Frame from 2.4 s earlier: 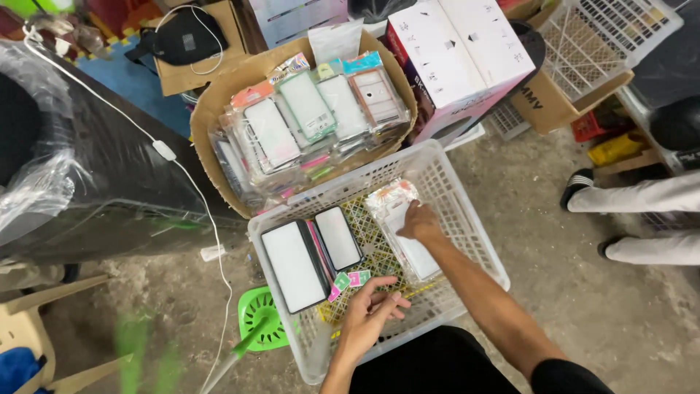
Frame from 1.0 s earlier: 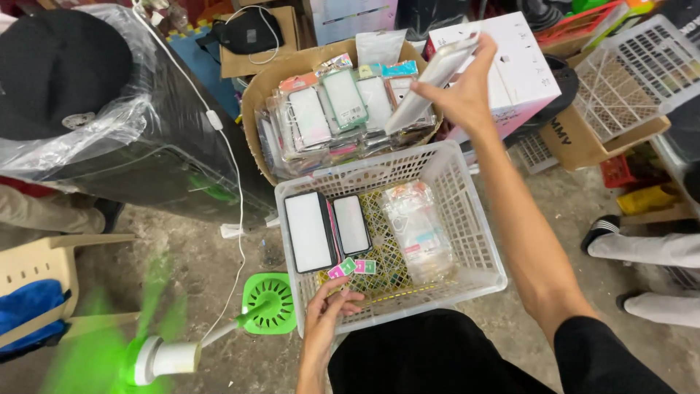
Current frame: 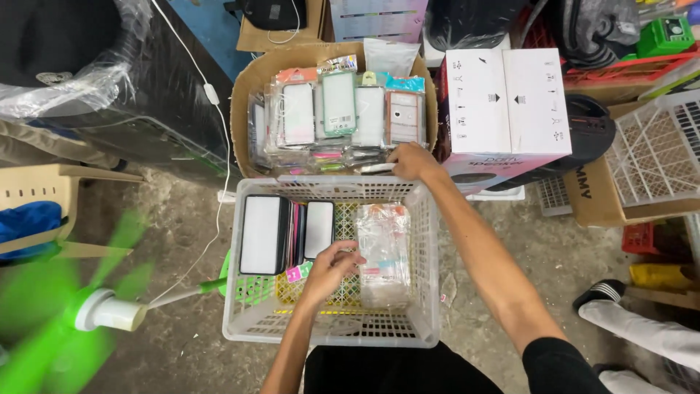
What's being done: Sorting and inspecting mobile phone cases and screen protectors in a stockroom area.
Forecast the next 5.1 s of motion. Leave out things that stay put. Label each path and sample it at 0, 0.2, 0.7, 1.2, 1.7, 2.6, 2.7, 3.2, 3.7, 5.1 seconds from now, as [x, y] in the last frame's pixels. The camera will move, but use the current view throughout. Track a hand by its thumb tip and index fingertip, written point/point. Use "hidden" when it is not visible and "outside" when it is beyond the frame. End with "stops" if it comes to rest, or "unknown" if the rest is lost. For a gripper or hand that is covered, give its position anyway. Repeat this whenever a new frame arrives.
white phone case in clear packaging: [377, 167] [380, 167] [395, 161] stops
clear sleeve with white lettering and orange logo: [384, 252] [384, 252] [384, 252] [384, 252] [384, 252] [392, 252] [389, 255] [343, 239] [315, 225] [244, 252]
left hand: [355, 254]/[358, 244] [354, 251]/[357, 241] [369, 248]/[370, 244] [389, 254]/[373, 250] [378, 247]/[371, 256] [371, 252]/[368, 246] [369, 255]/[370, 250] [330, 247]/[331, 245] [315, 259]/[307, 237] [249, 271]/[261, 223]
right hand: [403, 170]/[388, 160] [401, 168]/[396, 165] [428, 193]/[437, 173] [421, 237]/[433, 211] [420, 241]/[429, 214] [426, 241]/[434, 220] [427, 241]/[434, 221] [371, 277]/[367, 267] [354, 271]/[354, 265] [311, 283]/[313, 275]

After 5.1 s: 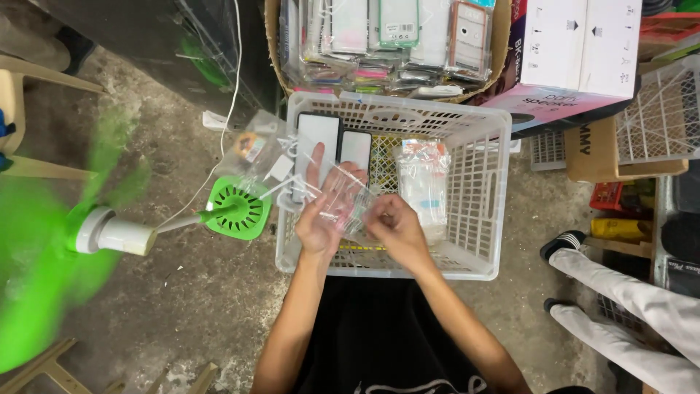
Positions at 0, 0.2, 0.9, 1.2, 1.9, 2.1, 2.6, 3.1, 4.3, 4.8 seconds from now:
clear sleeve with white lettering and orange logo: [297, 178] [292, 182] [267, 176] [249, 193] [253, 185] [258, 170] [283, 161] [329, 158] [338, 173] [370, 182]
black-rimmed phone case with white insert: [355, 151] [355, 151] [355, 151] [355, 151] [368, 166] [398, 179] [383, 226] [369, 216] [346, 177] [373, 190]
left hand: [325, 197]/[320, 145] [319, 202]/[307, 151] [306, 195]/[281, 150] [296, 211]/[261, 162] [300, 205]/[264, 161] [302, 191]/[267, 147] [329, 180]/[297, 134] [364, 201]/[380, 177] [366, 206]/[364, 195] [384, 225]/[372, 191]
right hand: [367, 218]/[367, 210] [353, 216]/[389, 191] [375, 190]/[369, 194] [352, 179]/[372, 185] [383, 164]/[386, 157] [425, 182]/[417, 172] [411, 226]/[404, 213] [407, 208]/[402, 206] [401, 228]/[407, 194] [398, 216]/[400, 210]

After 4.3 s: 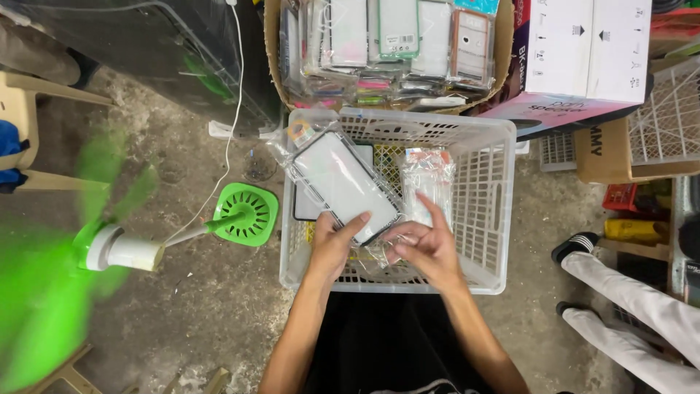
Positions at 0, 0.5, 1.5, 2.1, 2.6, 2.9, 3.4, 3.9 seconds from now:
clear sleeve with white lettering and orange logo: [337, 184] [369, 193] [379, 174] [286, 0] [279, 32] [288, 30] stops
black-rimmed phone case with white insert: [345, 187] [372, 201] [382, 183] [287, 6] [279, 35] [288, 33] stops
left hand: [365, 217]/[364, 205] [384, 236]/[372, 200] [379, 223]/[374, 198] [287, 46]/[274, 28] [283, 66]/[269, 46] [316, 45]/[313, 24] [404, 258]/[396, 228] [390, 242]/[384, 211]
right hand: [400, 239]/[406, 204] [398, 228]/[399, 221] [398, 225]/[400, 217] [486, 226]/[480, 217] [520, 260]/[513, 252] [476, 211]/[473, 199] [430, 190]/[440, 185] [473, 184]/[469, 183]

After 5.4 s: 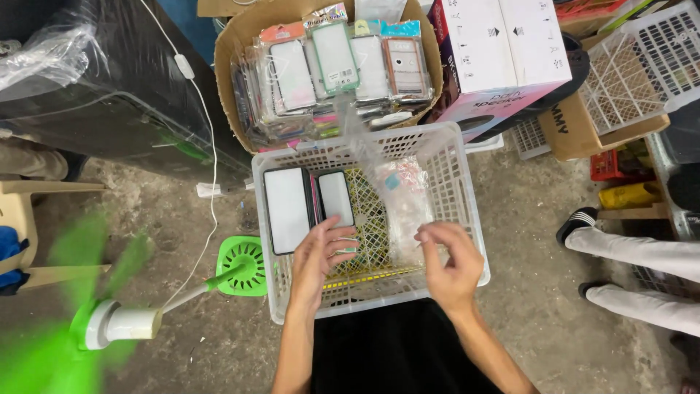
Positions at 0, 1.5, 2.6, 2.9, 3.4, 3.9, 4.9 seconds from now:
clear sleeve with blue label: [381, 175] [315, 213] [322, 228] [320, 236] [282, 252] [285, 266] [257, 307]
left hand: [316, 228]/[337, 223] [314, 235]/[300, 207] [330, 240]/[318, 217] [324, 247]/[308, 221] [301, 274]/[270, 215] [281, 267]/[278, 232] [229, 305]/[226, 275]
right hand: [429, 232]/[430, 224] [392, 248]/[386, 241] [383, 249]/[387, 236] [369, 258]/[364, 239] [337, 272]/[383, 211] [341, 286]/[347, 280] [335, 213]/[352, 203]

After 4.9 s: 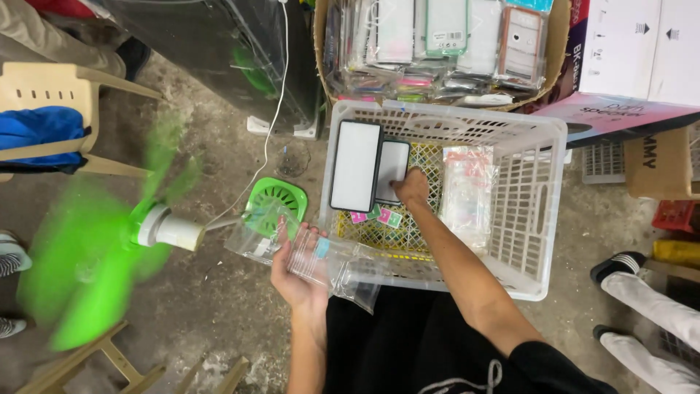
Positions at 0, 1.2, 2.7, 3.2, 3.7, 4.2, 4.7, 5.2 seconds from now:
clear sleeve with blue label: [304, 254] [334, 212] [394, 186] [402, 193] [410, 200] [446, 211] [430, 192] [442, 193]
black-rimmed phone case with white insert: [390, 171] [448, 275] [404, 195] [407, 193] [415, 202] [449, 213] [436, 197] [444, 198]
left hand: [286, 245]/[284, 215] [320, 220]/[306, 174] [409, 223]/[428, 180] [414, 234]/[401, 201] [395, 209]/[362, 184] [432, 233]/[443, 244] [428, 221]/[394, 175] [435, 233]/[434, 225]
right hand: [390, 182]/[409, 177] [462, 256]/[451, 248] [427, 252]/[457, 219] [443, 268]/[450, 250] [450, 256]/[451, 243] [486, 232]/[485, 229] [463, 223]/[458, 223] [458, 228]/[468, 221]

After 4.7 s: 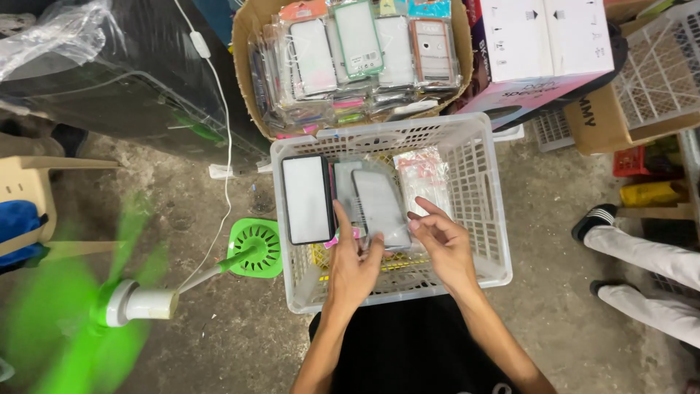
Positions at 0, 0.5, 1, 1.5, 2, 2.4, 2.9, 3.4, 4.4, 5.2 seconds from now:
clear sleeve with blue label: [376, 205] [389, 202] [391, 206] [257, 37] [259, 56] [266, 63] stops
black-rimmed phone case with white insert: [381, 209] [390, 208] [391, 215] [258, 42] [259, 59] [267, 67] stops
clear sleeve with small white sticker: [423, 188] [423, 188] [423, 188] [423, 188] [423, 188] [423, 188] [423, 188] [426, 198] [369, 175] [352, 181]
left hand: [378, 234]/[339, 196] [391, 242]/[391, 234] [387, 241]/[385, 232] [263, 66]/[246, 62] [273, 78]/[244, 85] [291, 153]/[289, 141] [348, 247]/[353, 235] [351, 253]/[353, 235] [390, 230]/[392, 228] [357, 215]/[346, 199]
right hand: [415, 226]/[411, 227] [412, 232]/[420, 223] [405, 251]/[406, 246] [452, 245]/[445, 236] [465, 240]/[458, 229] [409, 196]/[423, 192] [417, 201]/[424, 202] [412, 220]/[415, 214] [411, 238]/[408, 226] [421, 251]/[426, 243]

